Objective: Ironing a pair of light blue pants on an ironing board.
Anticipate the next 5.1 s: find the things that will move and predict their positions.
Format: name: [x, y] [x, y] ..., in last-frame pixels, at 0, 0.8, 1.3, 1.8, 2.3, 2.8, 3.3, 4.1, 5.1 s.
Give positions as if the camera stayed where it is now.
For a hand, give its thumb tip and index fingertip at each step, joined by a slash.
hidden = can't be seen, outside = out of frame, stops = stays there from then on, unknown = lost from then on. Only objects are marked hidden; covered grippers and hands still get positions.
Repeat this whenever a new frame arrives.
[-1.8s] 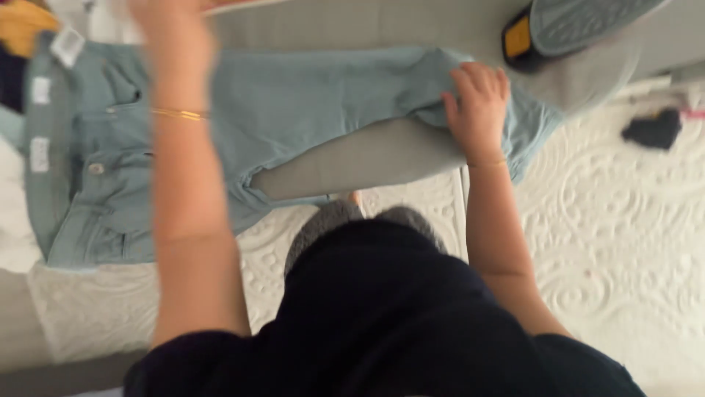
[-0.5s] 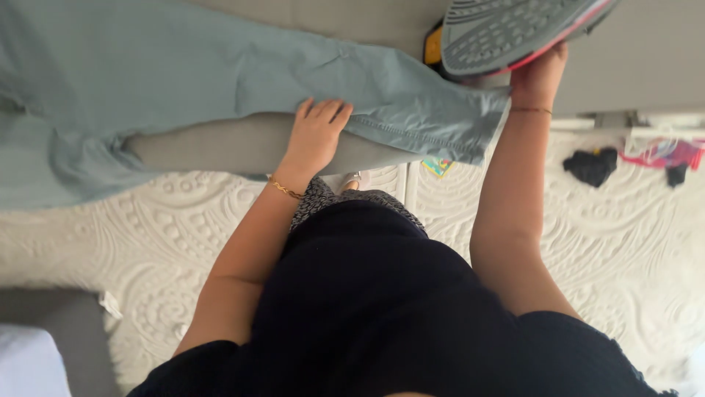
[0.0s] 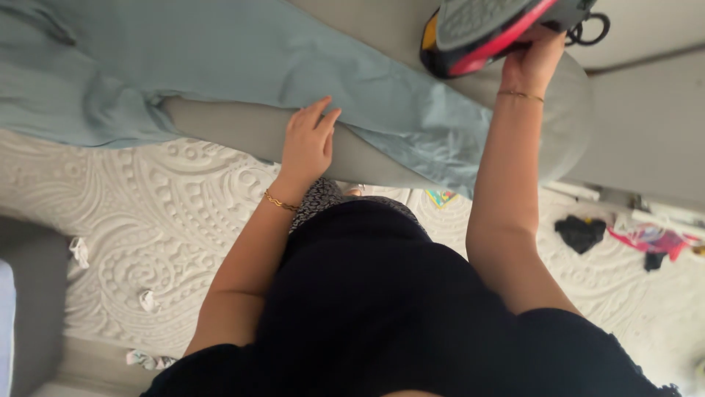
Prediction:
light blue pants: [198, 50] [222, 68] [187, 60] [179, 75] [199, 84] [178, 65] [214, 65] [223, 55] [249, 71]
red and black steam iron: [490, 31] [447, 26] [340, 26] stops
left hand: [330, 131]/[337, 111] [332, 146]/[335, 125] [318, 132]/[321, 127] [319, 126]/[318, 120] [268, 141]/[272, 135] [244, 53]/[248, 37] [270, 4]/[235, 15] [330, 68]/[339, 55] [347, 155]/[359, 144]
right hand: [530, 26]/[545, 6] [495, 20]/[515, 6] [490, 193]/[506, 197] [549, 160]/[554, 163] [514, 181]/[522, 186] [540, 134]/[531, 151] [553, 147]/[547, 152] [503, 117]/[527, 105] [370, 93]/[356, 62]

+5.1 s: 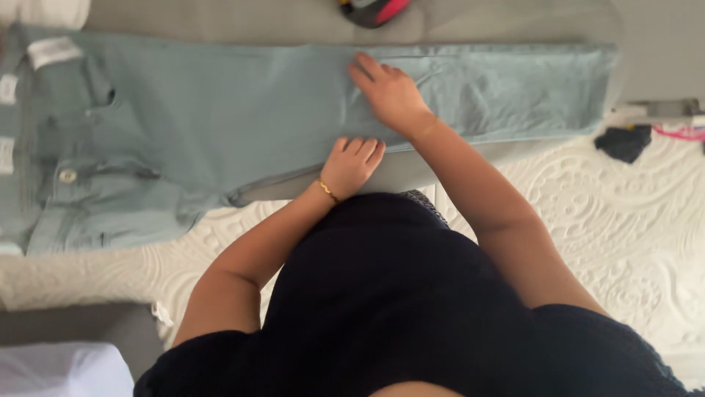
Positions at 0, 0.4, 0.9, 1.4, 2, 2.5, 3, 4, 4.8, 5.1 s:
light blue pants: [259, 112] [276, 109] [278, 104] [281, 104] [271, 103] [247, 121] [226, 163] stops
left hand: [373, 159]/[382, 144] [375, 160]/[380, 151] [374, 158]/[379, 147] [372, 159]/[378, 148] [362, 162]/[374, 150] [355, 130]/[346, 131] [362, 157]/[365, 117] [447, 186]/[456, 155] [415, 173]/[403, 131] [370, 164]/[356, 122]
right hand: [377, 92]/[355, 67] [363, 34]/[356, 32] [352, 32]/[359, 38] [357, 32]/[355, 32] [344, 34]/[340, 26] [393, 116]/[425, 77] [368, 139]/[379, 105] [499, 153]/[523, 119] [460, 172]/[473, 133] [456, 174]/[467, 135]

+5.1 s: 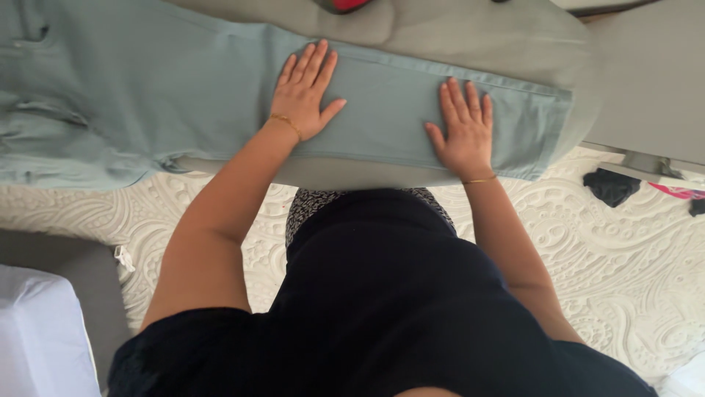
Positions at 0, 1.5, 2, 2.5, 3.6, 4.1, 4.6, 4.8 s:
red and black steam iron: [344, 6] [344, 6] [344, 6] [344, 6] [344, 6] outside outside outside
right hand: [428, 125]/[444, 84] [307, 100]/[322, 58] [314, 92]/[323, 53] [421, 103]/[459, 68] [569, 90]/[611, 59] unknown

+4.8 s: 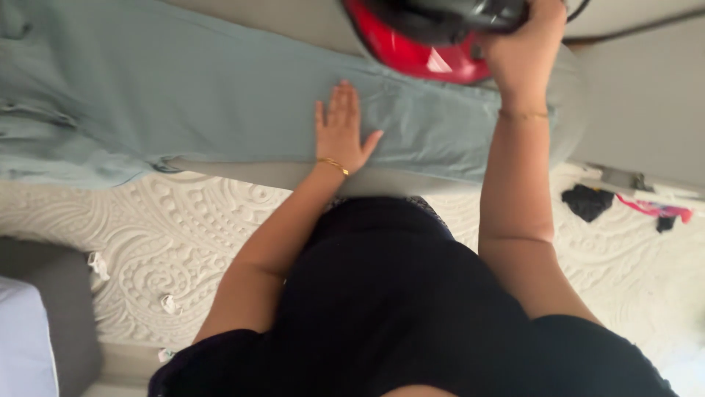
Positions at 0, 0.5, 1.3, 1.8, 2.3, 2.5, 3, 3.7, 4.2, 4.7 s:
light blue pants: [187, 86] [187, 86] [187, 86] [200, 115] [213, 113] [210, 114] [213, 124] [202, 108] stops
red and black steam iron: [435, 31] [476, 133] [481, 133] [427, 119] [381, 101] [366, 99] [320, 96] [388, 109] [472, 126] [473, 126]
left hand: [380, 132]/[350, 88] [361, 148]/[323, 107] [314, 149]/[307, 140] [255, 152]/[263, 144] [206, 146]/[204, 143] [189, 143]/[191, 142] [193, 151]/[199, 176] [219, 131]/[217, 147] [346, 118]/[332, 96] [350, 124]/[327, 89]
right hand: [485, 36]/[501, 5] [505, 135]/[512, 121] [491, 153]/[503, 131] [431, 135]/[421, 90] [378, 116]/[383, 86] [363, 114]/[362, 78] [310, 107]/[308, 72] [395, 117]/[403, 91] [485, 136]/[484, 96] [491, 132]/[501, 112]

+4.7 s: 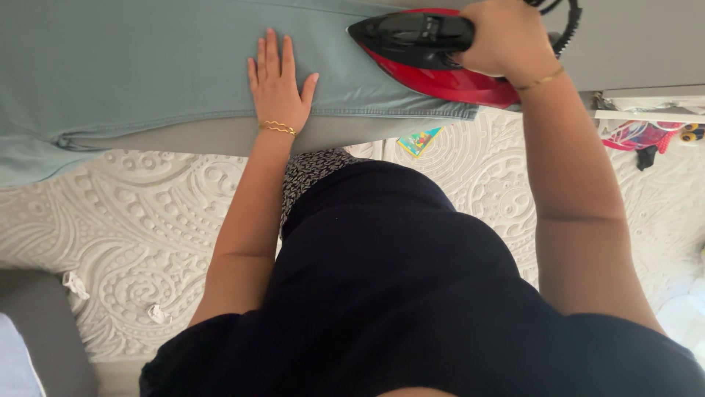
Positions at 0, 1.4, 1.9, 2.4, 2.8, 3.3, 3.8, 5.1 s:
red and black steam iron: [441, 53] hidden hidden [450, 3] [456, 56] [462, 74] [441, 79] hidden
left hand: [314, 74]/[284, 36] [326, 90]/[327, 83] [327, 91]/[328, 83] [324, 96]/[323, 84] [326, 105]/[322, 94] [344, 112]/[348, 100] [256, 109]/[257, 105] [252, 103]/[259, 90]

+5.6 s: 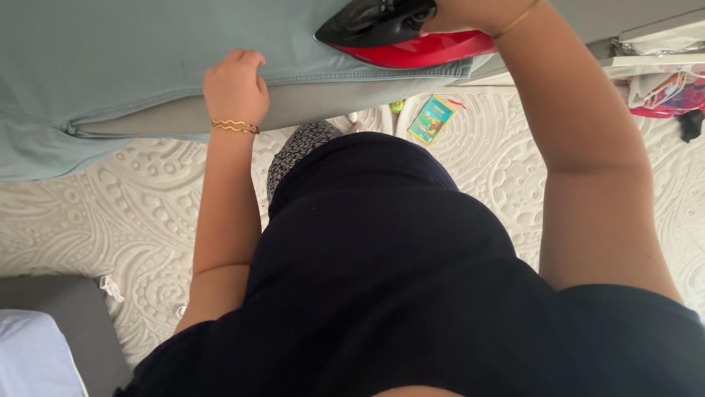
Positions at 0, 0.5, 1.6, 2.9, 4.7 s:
light blue pants: [127, 49] [127, 49] [114, 75] [107, 144] [70, 157]
red and black steam iron: hidden [406, 28] [420, 37] [340, 81] [231, 105]
left hand: [255, 77]/[260, 64] [253, 75]/[260, 63] [277, 92]/[274, 100] [174, 106]/[170, 104] [117, 128]/[131, 144]

